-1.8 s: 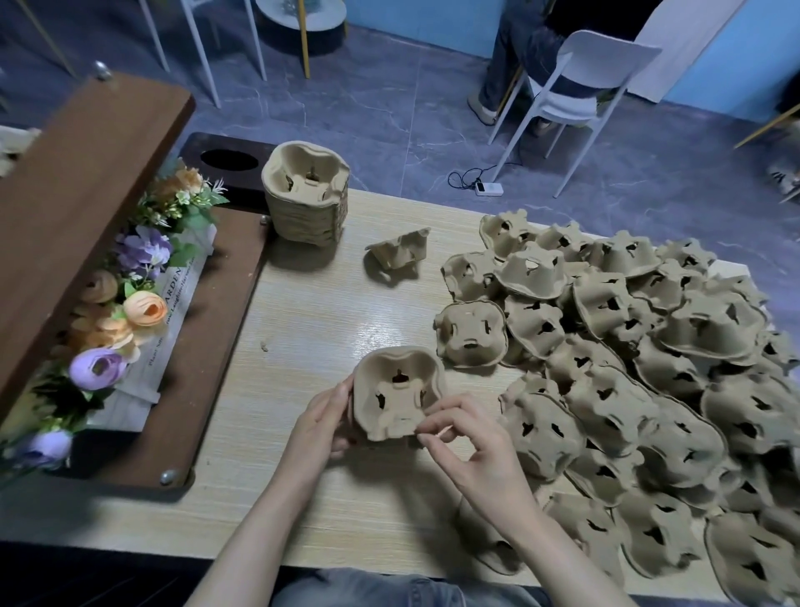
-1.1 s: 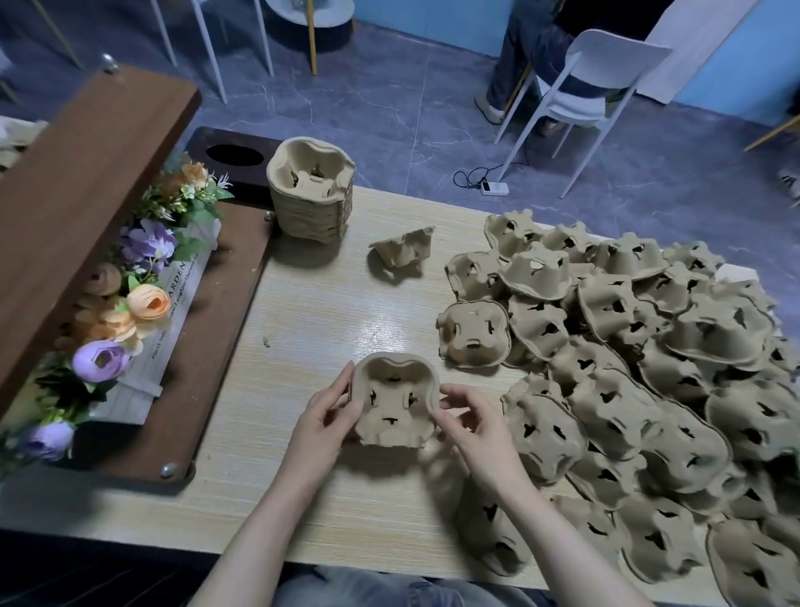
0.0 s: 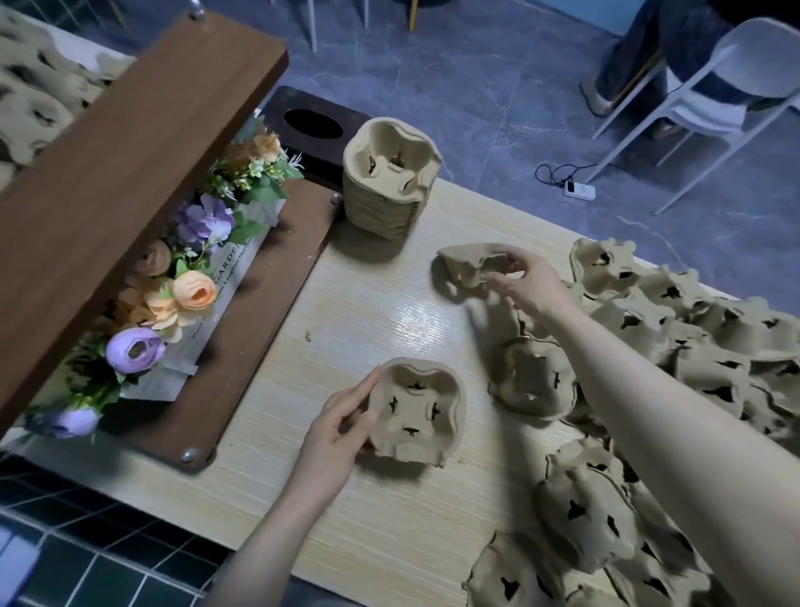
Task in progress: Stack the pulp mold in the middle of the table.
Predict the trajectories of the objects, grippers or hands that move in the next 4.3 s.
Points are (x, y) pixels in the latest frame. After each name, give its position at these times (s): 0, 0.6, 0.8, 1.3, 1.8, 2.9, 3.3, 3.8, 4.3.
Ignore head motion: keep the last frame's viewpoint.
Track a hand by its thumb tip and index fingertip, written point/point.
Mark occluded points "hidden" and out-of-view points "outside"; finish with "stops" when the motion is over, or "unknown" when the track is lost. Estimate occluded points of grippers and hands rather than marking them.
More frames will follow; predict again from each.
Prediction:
brown pulp cup holder: (475, 265) (489, 317) (476, 369) (443, 438) (441, 431) (434, 434) stops
brown pulp cup holder: (534, 377) (534, 377) (534, 377) (534, 377) (534, 377) (536, 385) (540, 398) (572, 444) (574, 442)
left hand: (375, 409)/(381, 368) (394, 424)/(405, 379) (396, 434)/(402, 388) (405, 433)/(405, 387) (415, 430)/(400, 373) (406, 430)/(397, 380) (404, 429)/(398, 381) (406, 428)/(401, 381) (408, 434)/(402, 383)
right hand: (485, 275)/(485, 257) (527, 339)/(519, 328) (515, 405)/(510, 392) (471, 486)/(464, 463) (464, 477)/(461, 452) (544, 385)/(552, 340) (548, 414)/(545, 358) (540, 437)/(557, 394) (583, 471)/(585, 461)

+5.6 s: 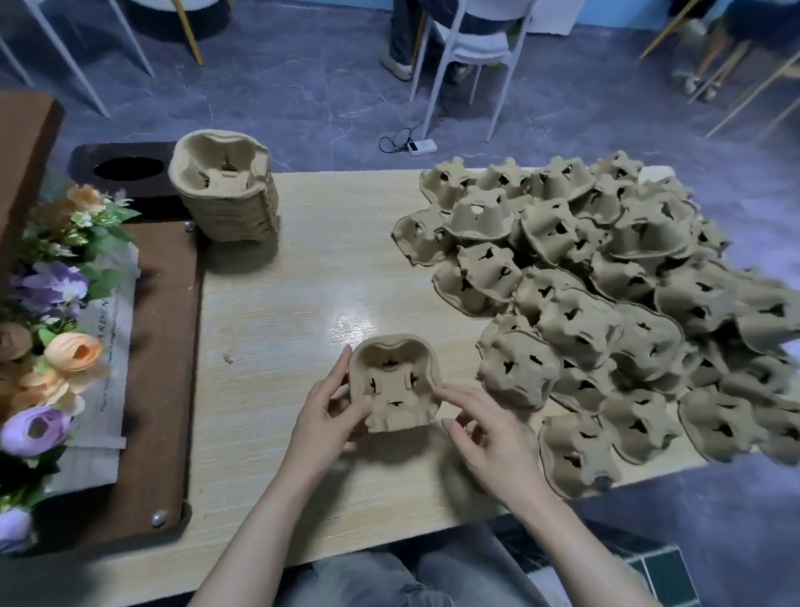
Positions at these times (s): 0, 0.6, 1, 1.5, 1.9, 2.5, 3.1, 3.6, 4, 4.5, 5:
brown pulp cup holder: (395, 382) (409, 397) (409, 397) (409, 397) (409, 397) hidden hidden hidden hidden hidden hidden
brown pulp cup holder: (475, 476) (502, 455) (496, 460) (519, 424) (423, 361) (410, 377) (410, 387) (410, 387) (410, 387) (410, 387) hidden
brown pulp cup holder: (518, 365) (518, 365) (518, 365) (518, 365) (518, 365) (518, 365) (513, 364) (513, 393) (511, 411) (527, 363) (409, 383)
left hand: (373, 393)/(350, 341) (383, 394)/(372, 344) (384, 393)/(372, 345) (387, 395)/(396, 367) (379, 358)/(400, 375) (376, 383)/(374, 405) (391, 396)/(370, 349) (387, 391)/(375, 350) (377, 392)/(365, 351) (373, 384)/(363, 338) (360, 367)/(367, 343)
right hand: (446, 420)/(431, 393) (488, 457)/(518, 430) (495, 449)/(514, 428) (526, 438)/(536, 411) (441, 399)/(457, 365) (453, 391)/(459, 366) (518, 371)/(528, 333) (501, 401)/(544, 336) (500, 408)/(514, 377) (541, 422)/(543, 413) (447, 429)/(444, 420)

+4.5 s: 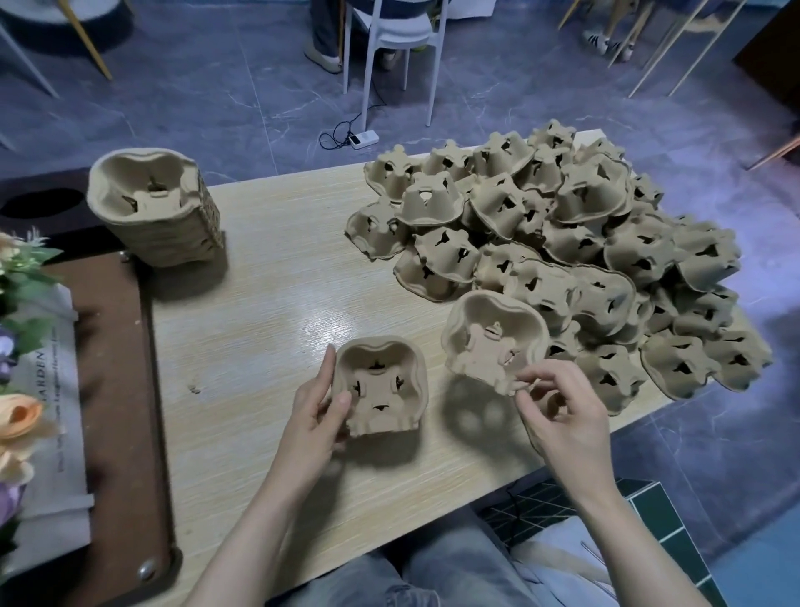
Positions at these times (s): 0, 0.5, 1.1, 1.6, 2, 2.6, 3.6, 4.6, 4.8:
brown pulp cup holder: (494, 339) (383, 379) (389, 384) (444, 368) (444, 368) (444, 368) (444, 368) hidden hidden
brown pulp cup holder: (545, 411) (545, 411) (545, 411) (567, 410) (565, 412) (552, 387) (535, 327) (437, 355) (438, 359)
left hand: (348, 387)/(330, 343) (331, 373)/(336, 347) (365, 395)/(344, 347) (417, 379)/(394, 335) (413, 381)/(395, 340) (413, 380)/(398, 339) (410, 377)/(386, 334) (382, 356)/(379, 334) (402, 363)/(383, 334)
right hand: (516, 393)/(516, 384) (428, 417)/(423, 409) (431, 434)/(419, 396) (556, 402)/(568, 373) (547, 416)/(568, 378) (522, 408)/(572, 346) (547, 379)/(559, 354) (469, 391)/(461, 355) (472, 398)/(469, 348)

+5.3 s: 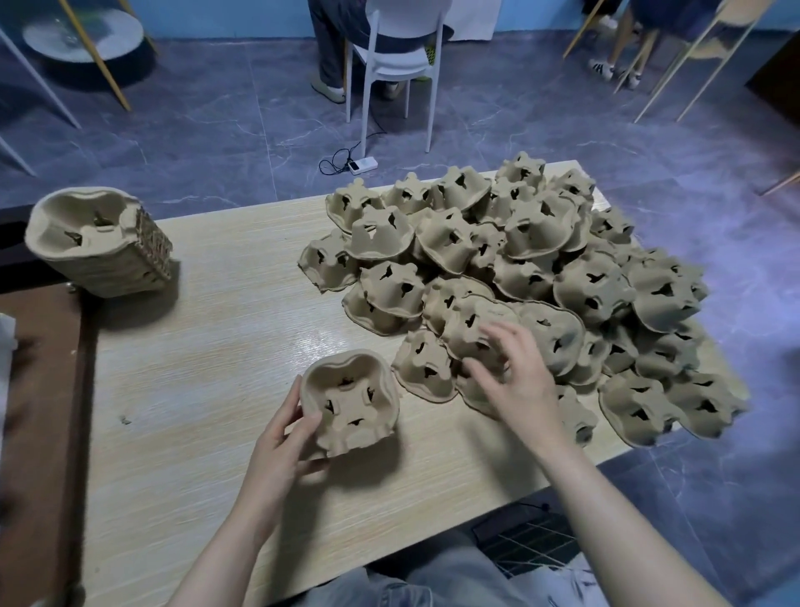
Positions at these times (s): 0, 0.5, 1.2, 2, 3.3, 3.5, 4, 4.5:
brown pulp cup holder: (478, 328) (476, 322) (486, 344) (433, 349) (349, 401) stops
brown pulp cup holder: (479, 392) (479, 392) (479, 392) (479, 392) (479, 392) (487, 378) (479, 378) (475, 390)
left hand: (320, 411)/(304, 374) (321, 407)/(307, 372) (322, 407)/(310, 372) (321, 409)/(310, 374) (318, 389)/(310, 370) (318, 398)/(310, 375) stops
right hand: (466, 361)/(476, 326) (484, 344)/(481, 286) (492, 353)/(504, 319) (441, 390)/(453, 356) (452, 386)/(455, 355) (489, 380)/(494, 339) (478, 395)/(486, 336) (474, 385)/(493, 343)

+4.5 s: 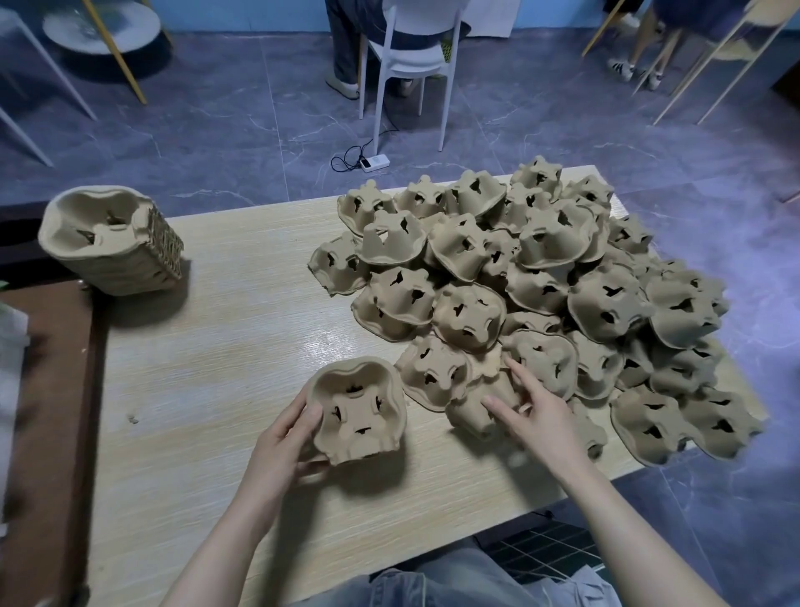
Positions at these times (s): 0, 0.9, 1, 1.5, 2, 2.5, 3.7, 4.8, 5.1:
brown pulp cup holder: (485, 403) (419, 373) (397, 367) (357, 410) (350, 411) (350, 411) (350, 411) hidden hidden
brown pulp cup holder: (434, 370) (434, 370) (434, 370) (434, 370) (434, 370) (425, 371) (451, 413) (355, 402) (353, 406)
left hand: (323, 404)/(323, 380) (319, 398)/(306, 360) (321, 399)/(309, 361) (309, 392)/(316, 365) (327, 405)/(311, 364) (325, 414)/(298, 371) (328, 416)/(303, 372) (296, 389)/(314, 370) (301, 394)/(318, 369)
right hand: (484, 399)/(505, 355) (445, 402)/(455, 383) (423, 403)/(427, 390) (404, 439)/(396, 433) (433, 399)/(426, 370) (426, 383)/(437, 313) (457, 401)/(476, 392) (396, 436)/(395, 418) (377, 447)/(385, 431)

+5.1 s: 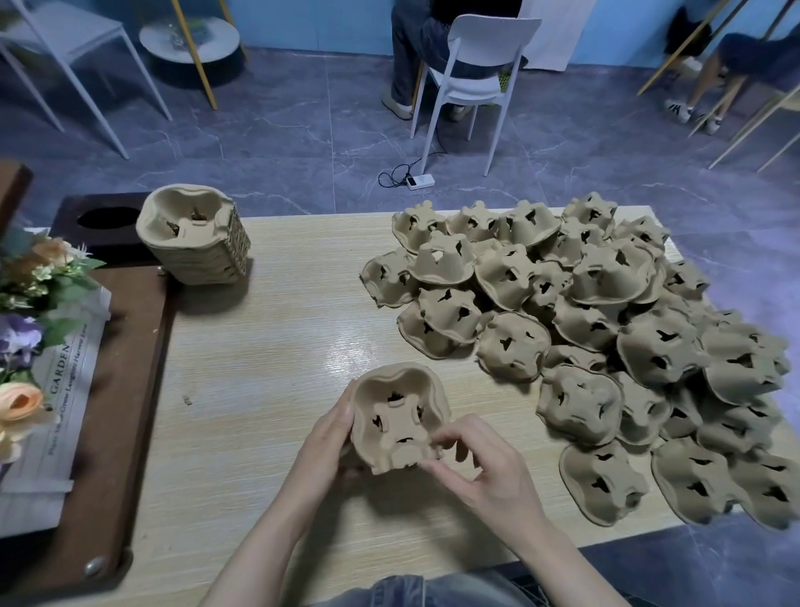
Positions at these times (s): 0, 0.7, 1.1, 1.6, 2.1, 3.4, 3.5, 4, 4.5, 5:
brown pulp cup holder: (512, 344) (514, 343) (506, 344) (518, 375) (504, 350) (465, 398) stops
brown pulp cup holder: (610, 272) (610, 272) (610, 272) (610, 272) (610, 272) (610, 272) (610, 272) (609, 272) (597, 263) (488, 359)
left hand: (353, 398)/(369, 376) (372, 420)/(354, 381) (371, 423)/(357, 384) (371, 423)/(360, 384) (370, 425)/(360, 383) (376, 420)/(365, 382) (385, 415)/(374, 377) (424, 395)/(416, 361) (423, 395)/(417, 361) (437, 369)/(432, 347)
right hand: (422, 460)/(431, 445) (505, 355)/(509, 319) (515, 366)/(517, 314) (509, 382)/(519, 340) (519, 392)/(523, 368) (522, 369)/(512, 348) (562, 338)/(558, 312) (607, 276)/(611, 239) (601, 276)/(638, 218) (502, 384)/(525, 315)

